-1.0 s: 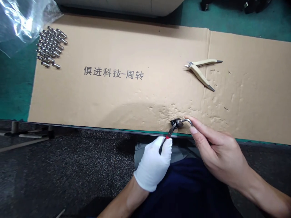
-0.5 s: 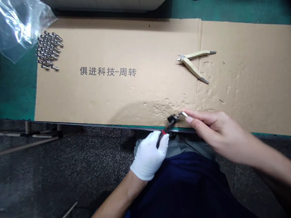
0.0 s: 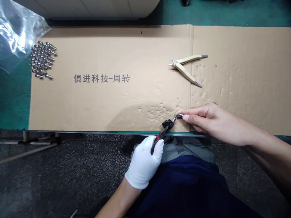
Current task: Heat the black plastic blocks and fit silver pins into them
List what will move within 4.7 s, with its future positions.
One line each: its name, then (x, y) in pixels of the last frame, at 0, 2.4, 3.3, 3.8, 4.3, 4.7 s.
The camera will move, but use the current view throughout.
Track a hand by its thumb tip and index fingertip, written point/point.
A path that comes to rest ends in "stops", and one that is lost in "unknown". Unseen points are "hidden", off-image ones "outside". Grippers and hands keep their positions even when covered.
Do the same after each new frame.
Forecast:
silver hex key: (183, 116) (123, 72) (122, 69) stops
right hand: (183, 117)/(176, 124) (123, 76)/(118, 73) (124, 85)/(121, 84) (117, 86)/(119, 85) (113, 88)/(119, 86) (122, 88)/(120, 87)

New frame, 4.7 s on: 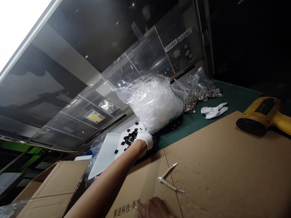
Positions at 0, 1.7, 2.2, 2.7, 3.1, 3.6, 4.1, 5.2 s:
silver hex key: (136, 208) outside stops
yellow heat gun: (262, 115) hidden hidden (223, 186) (223, 186) (222, 184) (221, 182) (219, 184)
black plastic block with pin: hidden (144, 210) (146, 210) (143, 205) (145, 205) stops
left hand: (153, 142)/(151, 137) outside outside outside outside outside outside outside

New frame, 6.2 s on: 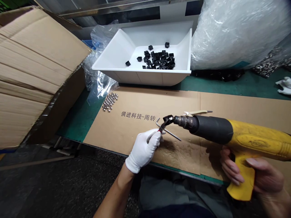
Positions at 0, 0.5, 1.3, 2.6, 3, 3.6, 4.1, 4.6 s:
left hand: (159, 133)/(164, 137) (159, 133)/(164, 137) (160, 132)/(164, 138) (162, 132)/(170, 137) stops

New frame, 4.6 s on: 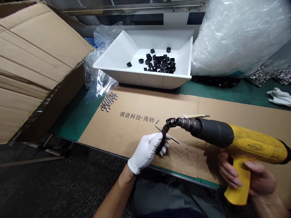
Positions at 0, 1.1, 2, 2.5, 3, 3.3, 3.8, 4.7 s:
red and black handled pliers: (163, 134) (159, 137) (156, 140) (157, 142) (160, 142) (160, 142) (161, 142) (164, 138)
yellow heat gun: (243, 144) (242, 144) (242, 147) (236, 153) (239, 154) stops
black plastic block with pin: (171, 122) (171, 127) (157, 126) (159, 128) (163, 129) (164, 128) (164, 128) (166, 125)
left hand: (162, 133)/(170, 139) (159, 133)/(165, 145) (164, 140)/(156, 134) (166, 141)/(153, 130) (168, 141)/(164, 134) (168, 140)/(165, 135) (169, 141)/(165, 136) (168, 140)/(164, 132)
right hand: (246, 164)/(227, 157) (246, 165)/(226, 158) (248, 170)/(226, 166) (240, 176)/(219, 173) (239, 176)/(221, 172) (240, 176)/(222, 171) (239, 176)/(221, 171) (239, 174)/(223, 170)

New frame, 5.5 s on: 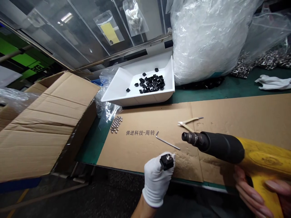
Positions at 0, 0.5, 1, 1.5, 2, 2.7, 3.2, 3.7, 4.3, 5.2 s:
red and black handled pliers: (162, 167) (165, 169) (163, 152) stops
black plastic block with pin: (167, 161) (171, 167) (172, 155) (176, 154) stops
left hand: (172, 159)/(173, 159) (172, 160)/(172, 165) (166, 145)/(163, 150) stops

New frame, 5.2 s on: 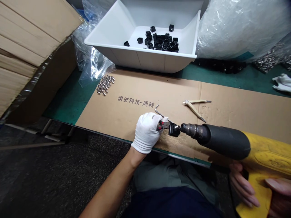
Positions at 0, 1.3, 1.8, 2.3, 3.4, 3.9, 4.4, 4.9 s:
red and black handled pliers: (162, 125) (165, 124) (162, 124) (158, 124) (154, 134) (174, 131) (165, 124) (158, 153)
silver hex key: (162, 115) (162, 115) (162, 115) (162, 115) (174, 118) (178, 116) (183, 115) (182, 129)
yellow heat gun: (257, 153) (282, 148) outside hidden hidden outside outside hidden
black plastic block with pin: (174, 130) (176, 129) (172, 129) (168, 128) (151, 116) (173, 114) (168, 107) (163, 138)
right hand: (269, 180)/(240, 171) (287, 182)/(254, 166) outside unknown

